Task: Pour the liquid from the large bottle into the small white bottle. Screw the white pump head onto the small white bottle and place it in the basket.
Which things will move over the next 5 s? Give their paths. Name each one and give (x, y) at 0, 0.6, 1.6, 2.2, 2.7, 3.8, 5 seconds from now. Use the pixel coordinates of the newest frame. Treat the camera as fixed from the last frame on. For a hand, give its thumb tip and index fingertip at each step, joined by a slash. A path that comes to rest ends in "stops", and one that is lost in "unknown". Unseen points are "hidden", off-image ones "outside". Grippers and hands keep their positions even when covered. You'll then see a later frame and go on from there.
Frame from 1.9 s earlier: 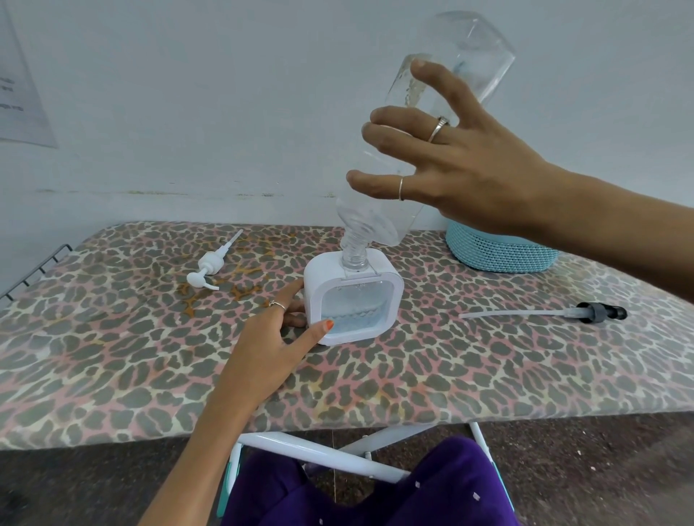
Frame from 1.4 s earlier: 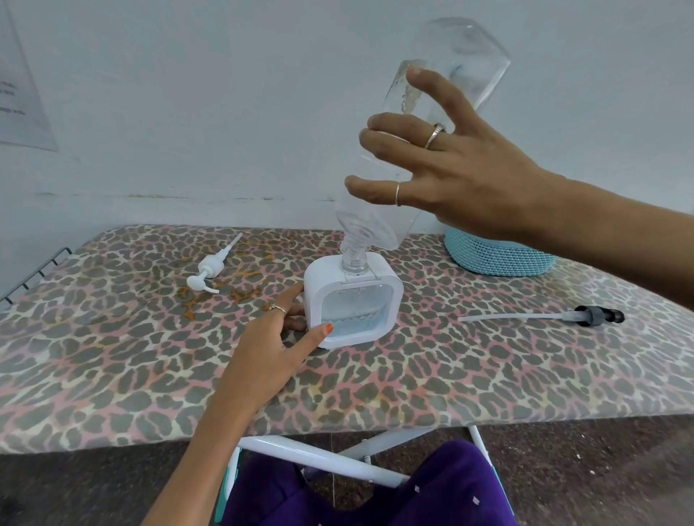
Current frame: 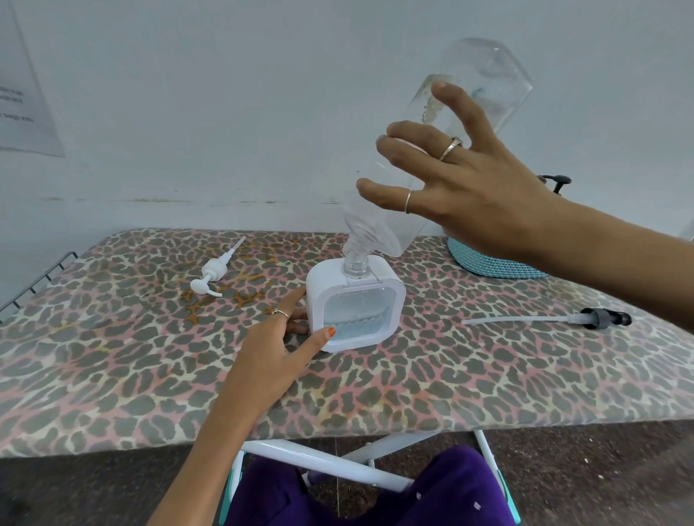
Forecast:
large clear plastic bottle: (437, 146) (427, 231) (445, 241) stops
white pump head: (215, 270) (215, 270) (215, 270) (215, 270) (215, 270) (224, 241) (333, 147)
left hand: (333, 329)/(310, 282) (335, 329)/(313, 281) (336, 330)/(314, 280) (336, 330)/(315, 279) (325, 308)/(311, 283) (223, 226)/(246, 228) (341, 156)/(347, 151)
right hand: (444, 156)/(386, 169) (426, 260)/(439, 198) (425, 257)/(459, 228) (414, 288)/(446, 249) (363, 319)/(382, 264) stops

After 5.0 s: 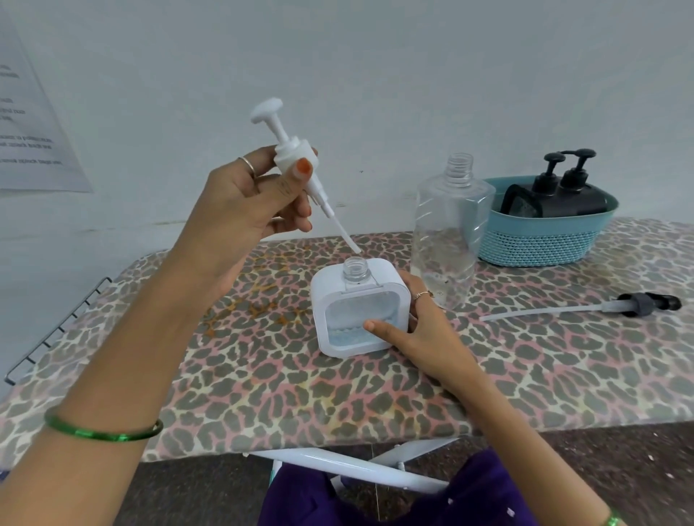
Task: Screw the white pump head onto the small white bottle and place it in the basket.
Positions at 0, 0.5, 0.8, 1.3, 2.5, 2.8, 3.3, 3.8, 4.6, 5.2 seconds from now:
white pump head: (295, 157) (343, 222) (351, 244) (352, 247) (354, 251) stops
left hand: (309, 164)/(321, 156) (362, 231)/(364, 224) (372, 265)/(369, 247) (380, 258)/(359, 243) (376, 270)/(367, 235) (369, 261)/(361, 244) (367, 258)/(356, 245) (370, 259)/(354, 249) (362, 259)/(365, 247) (362, 262)/(366, 244)

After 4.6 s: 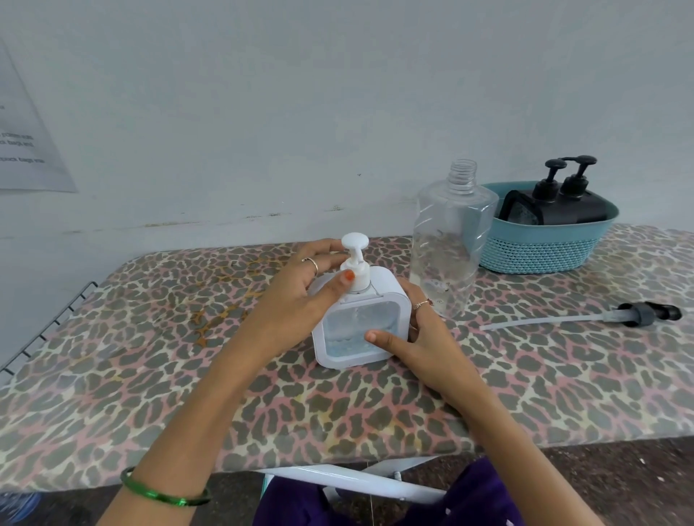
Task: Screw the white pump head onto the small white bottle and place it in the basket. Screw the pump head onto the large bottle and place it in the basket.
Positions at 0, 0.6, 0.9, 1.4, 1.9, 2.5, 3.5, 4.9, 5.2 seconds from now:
small white square bottle: (361, 318) (361, 320) (361, 320) (360, 320) (359, 322) (416, 329) (512, 179) (511, 207) (511, 207)
white pump head: (355, 264) (354, 265) (354, 262) (353, 266) (354, 266) (416, 268) (515, 124) (513, 179) (513, 179)
black pump head with long tube: (637, 314) (637, 314) (637, 314) (637, 314) (637, 314) (637, 314) (637, 314) (637, 314) (647, 300)
left hand: (362, 271)/(365, 258) (362, 275)/(367, 255) (372, 280)/(357, 262) (363, 284)/(367, 259) (339, 269)/(352, 261) (341, 321)/(333, 301) (347, 325)/(347, 312) (342, 326)/(338, 312) (340, 335)/(333, 320)
right hand: (365, 331)/(381, 279) (365, 332)/(380, 279) (365, 332)/(382, 278) (367, 332)/(382, 279) (369, 337)/(380, 284) (429, 349)/(445, 299) (504, 184)/(547, 171) (606, 244)/(620, 237) (602, 286)/(619, 299)

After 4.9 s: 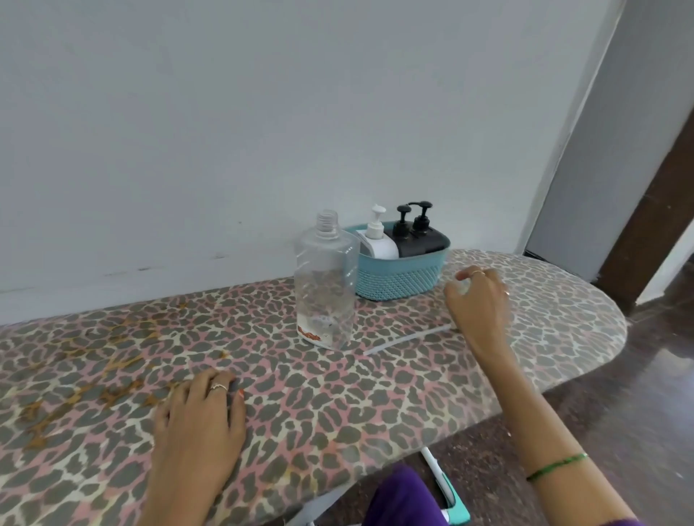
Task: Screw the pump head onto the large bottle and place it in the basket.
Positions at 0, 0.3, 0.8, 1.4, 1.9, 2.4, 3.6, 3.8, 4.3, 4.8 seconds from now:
large clear plastic bottle: (326, 283) (326, 283) (326, 283) (344, 295) (246, 363) (239, 365) (241, 347) (242, 344) (241, 345) (234, 353)
black pump head with long tube: (453, 325) (479, 324) (494, 322) (503, 327) (460, 303) (386, 51) (200, 250) (193, 249) (198, 247) (183, 252)
left hand: (239, 389)/(235, 374) (237, 400)/(230, 384) (280, 367)/(255, 343) (372, 289)/(306, 240) (293, 349)/(203, 277) (291, 351)/(206, 278) (294, 376)/(214, 314) (293, 373)/(218, 314) (292, 376)/(218, 318) (292, 382)/(215, 323)
right hand: (453, 281)/(461, 275) (458, 313)/(472, 321) (476, 303)/(476, 316) (478, 302)/(476, 311) (442, 261)/(444, 265) (393, 9)/(406, 35) (237, 267)/(226, 250) (235, 264)/(220, 244) (228, 269)/(218, 250) (235, 267)/(210, 242)

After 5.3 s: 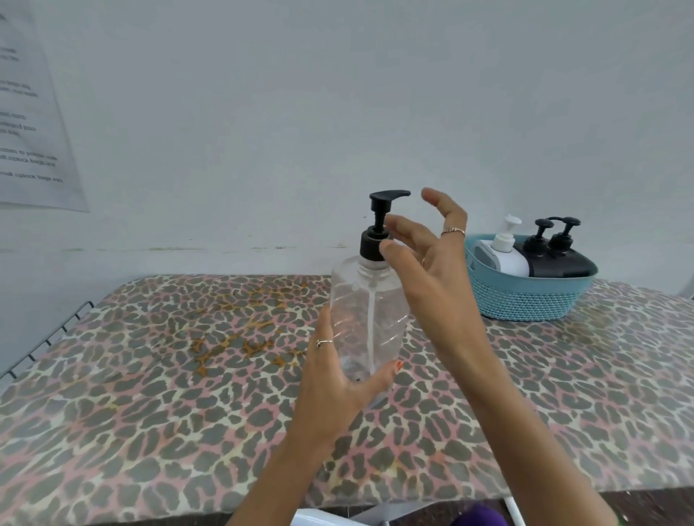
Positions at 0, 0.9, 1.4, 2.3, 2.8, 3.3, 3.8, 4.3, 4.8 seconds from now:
large clear plastic bottle: (369, 325) (366, 328) (367, 328) (370, 329) (372, 329) (365, 328) (392, 329) (688, 302) (636, 262)
black pump head with long tube: (376, 230) (374, 234) (374, 233) (375, 242) (377, 242) (369, 242) (405, 233) outside (657, 185)
left hand: (404, 361)/(336, 294) (402, 367)/(333, 296) (398, 365)/(333, 300) (400, 367)/(332, 301) (402, 368)/(333, 297) (399, 367)/(333, 303) (393, 359)/(353, 300) (401, 378)/(381, 346) (382, 378)/(372, 361)
right hand: (378, 239)/(414, 192) (352, 249)/(372, 236) (348, 254)/(368, 239) (385, 258)/(367, 217) (381, 266)/(363, 233) (364, 263)/(359, 230) (375, 327)/(423, 260) (663, 279)/outside (613, 242)/(666, 226)

